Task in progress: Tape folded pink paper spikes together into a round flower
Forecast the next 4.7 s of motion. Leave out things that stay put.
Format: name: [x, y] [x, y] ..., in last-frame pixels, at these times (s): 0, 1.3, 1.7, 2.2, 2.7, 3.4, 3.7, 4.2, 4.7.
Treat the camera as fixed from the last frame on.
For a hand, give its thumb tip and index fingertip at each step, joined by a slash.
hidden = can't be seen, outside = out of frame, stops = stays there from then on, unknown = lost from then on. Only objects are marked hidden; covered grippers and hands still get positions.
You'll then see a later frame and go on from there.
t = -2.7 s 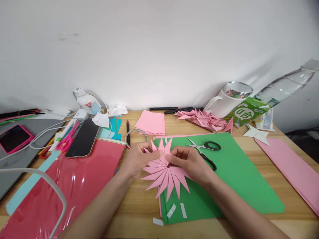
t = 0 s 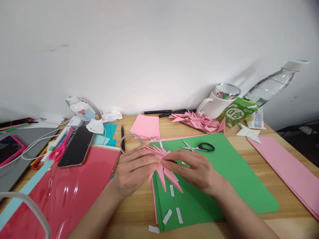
right hand: [177, 167]/[164, 166] [177, 168]/[168, 169] [176, 169]/[169, 168] [174, 166]/[164, 164] [173, 170]/[161, 158] [178, 166]/[160, 157] [177, 168]/[161, 158] [177, 168]/[161, 161] [179, 170]/[162, 163]

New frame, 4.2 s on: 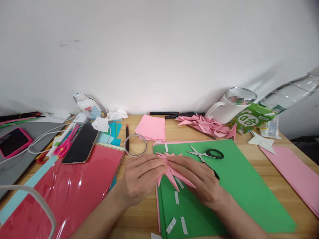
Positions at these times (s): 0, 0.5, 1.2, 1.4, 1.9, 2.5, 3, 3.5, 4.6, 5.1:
pink paper spike flower: [167, 165] [167, 165] [167, 165] [169, 165] [171, 169] [167, 176] [167, 184] [165, 177] [167, 178] [168, 184]
left hand: [162, 170]/[169, 171] [162, 173]/[168, 174] [162, 169]/[170, 171] [164, 165]/[169, 167] [165, 167]/[165, 164] [165, 162]/[155, 169] [170, 169]/[156, 170] [165, 163]/[155, 159] [165, 166]/[160, 167] [167, 173]/[158, 175]
right hand: [186, 175]/[168, 165] [189, 178]/[170, 168] [179, 173]/[166, 165] [174, 167]/[167, 161] [173, 169]/[168, 163] [165, 174]/[172, 172] [161, 183]/[169, 171] [168, 184]/[164, 163] [183, 146]/[179, 145] [211, 139]/[202, 129]

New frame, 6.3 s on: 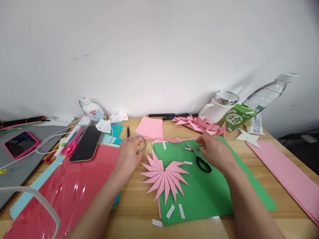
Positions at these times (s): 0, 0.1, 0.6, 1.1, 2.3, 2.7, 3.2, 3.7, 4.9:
black-handled scissors: [198, 155] [199, 154] [201, 150] [203, 129] [175, 164] [176, 165] [174, 167] [187, 161] [175, 172]
thin roll of double-sided tape: [137, 143] [137, 143] [137, 134] [149, 140] [158, 141] [166, 145] [165, 144] [157, 137] [165, 146]
short white tape piece: hidden hidden hidden hidden hidden hidden [158, 154] [139, 122] [139, 127]
left hand: [135, 151]/[144, 143] [133, 155]/[143, 145] [139, 138]/[133, 125] [150, 143]/[143, 124] [156, 150]/[153, 155] [158, 155]/[156, 166] [156, 155]/[155, 168] [154, 146]/[146, 125] [162, 156]/[141, 122]
right hand: [205, 147]/[197, 143] [205, 151]/[198, 146] [208, 155]/[202, 149] [199, 134]/[197, 127] [184, 171]/[167, 175] [185, 168]/[168, 174] [187, 177]/[170, 176] [207, 184]/[177, 167] [183, 182]/[171, 183]

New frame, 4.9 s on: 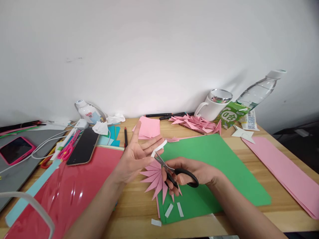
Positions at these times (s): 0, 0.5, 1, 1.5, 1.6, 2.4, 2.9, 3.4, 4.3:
black-handled scissors: [171, 171] [171, 164] [172, 167] [179, 154] [185, 145] [188, 140] [192, 144] stops
thin roll of double-sided tape: [160, 146] [167, 149] [168, 152] [136, 134] [129, 137] [130, 147] [139, 149] stops
short white tape piece: [135, 127] [131, 127] [126, 126] [122, 125] [116, 122] [111, 126] [135, 133] [130, 128] [137, 135]
short white tape piece: hidden hidden [156, 153] [148, 143] [145, 139] [139, 138] [161, 153] [177, 136] [158, 144]
left hand: [157, 156]/[138, 123] [160, 156]/[137, 125] [159, 157]/[133, 125] [150, 149]/[127, 120] [146, 145]/[122, 118] [136, 142]/[115, 122] [157, 153]/[141, 129] [156, 156]/[136, 128] [157, 153]/[139, 134]
right hand: [179, 181]/[168, 182] [181, 172]/[165, 172] [187, 176]/[169, 177] [178, 170]/[170, 156] [176, 157]/[175, 145] [183, 140]/[181, 140] [164, 155]/[165, 153] [182, 136]/[182, 137] [163, 171]/[158, 151]

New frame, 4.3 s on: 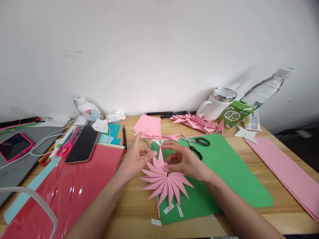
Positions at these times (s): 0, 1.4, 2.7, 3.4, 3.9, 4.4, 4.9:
pink paper spike flower: [167, 177] [160, 189] [160, 193] [160, 194] [161, 195] [161, 193] [164, 195]
short white tape piece: [137, 133] [149, 140] [149, 142] [149, 142] [150, 142] hidden hidden
short white tape piece: [159, 143] [168, 166] [165, 178] [166, 177] [166, 177] [167, 172] [169, 178]
left hand: [158, 152]/[140, 132] [161, 172]/[152, 140] [164, 178]/[152, 142] [166, 180]/[153, 143] [166, 180]/[154, 142] [165, 178]/[151, 142] [168, 181]/[155, 140]
right hand: [164, 171]/[159, 150] [169, 168]/[171, 168] [168, 175]/[168, 163] [168, 178]/[166, 162] [167, 177]/[166, 161] [165, 183]/[165, 162] [170, 172]/[172, 168]

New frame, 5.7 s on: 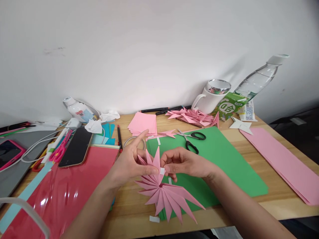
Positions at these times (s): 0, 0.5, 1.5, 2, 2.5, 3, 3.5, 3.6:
pink paper spike flower: [161, 186] [161, 182] [168, 168] [169, 165] [162, 156] [154, 152] [157, 159] [159, 163]
short white tape piece: hidden hidden hidden hidden [122, 160] [120, 126] hidden hidden
short white tape piece: [162, 171] [162, 168] [176, 178] [176, 173] [168, 160] [158, 150] [155, 148] [156, 152]
left hand: [160, 171]/[144, 131] [161, 168]/[144, 131] [159, 193]/[184, 182] [162, 206]/[184, 176] [155, 174]/[164, 154] [153, 153]/[121, 126] [153, 148]/[127, 125] [154, 149]/[131, 126]
right hand: [163, 171]/[164, 173] [162, 169]/[164, 169] [174, 173]/[174, 172] [172, 167]/[172, 167] [170, 168]/[163, 159] [161, 151]/[158, 154] [158, 151]/[157, 153] [158, 154]/[158, 154]

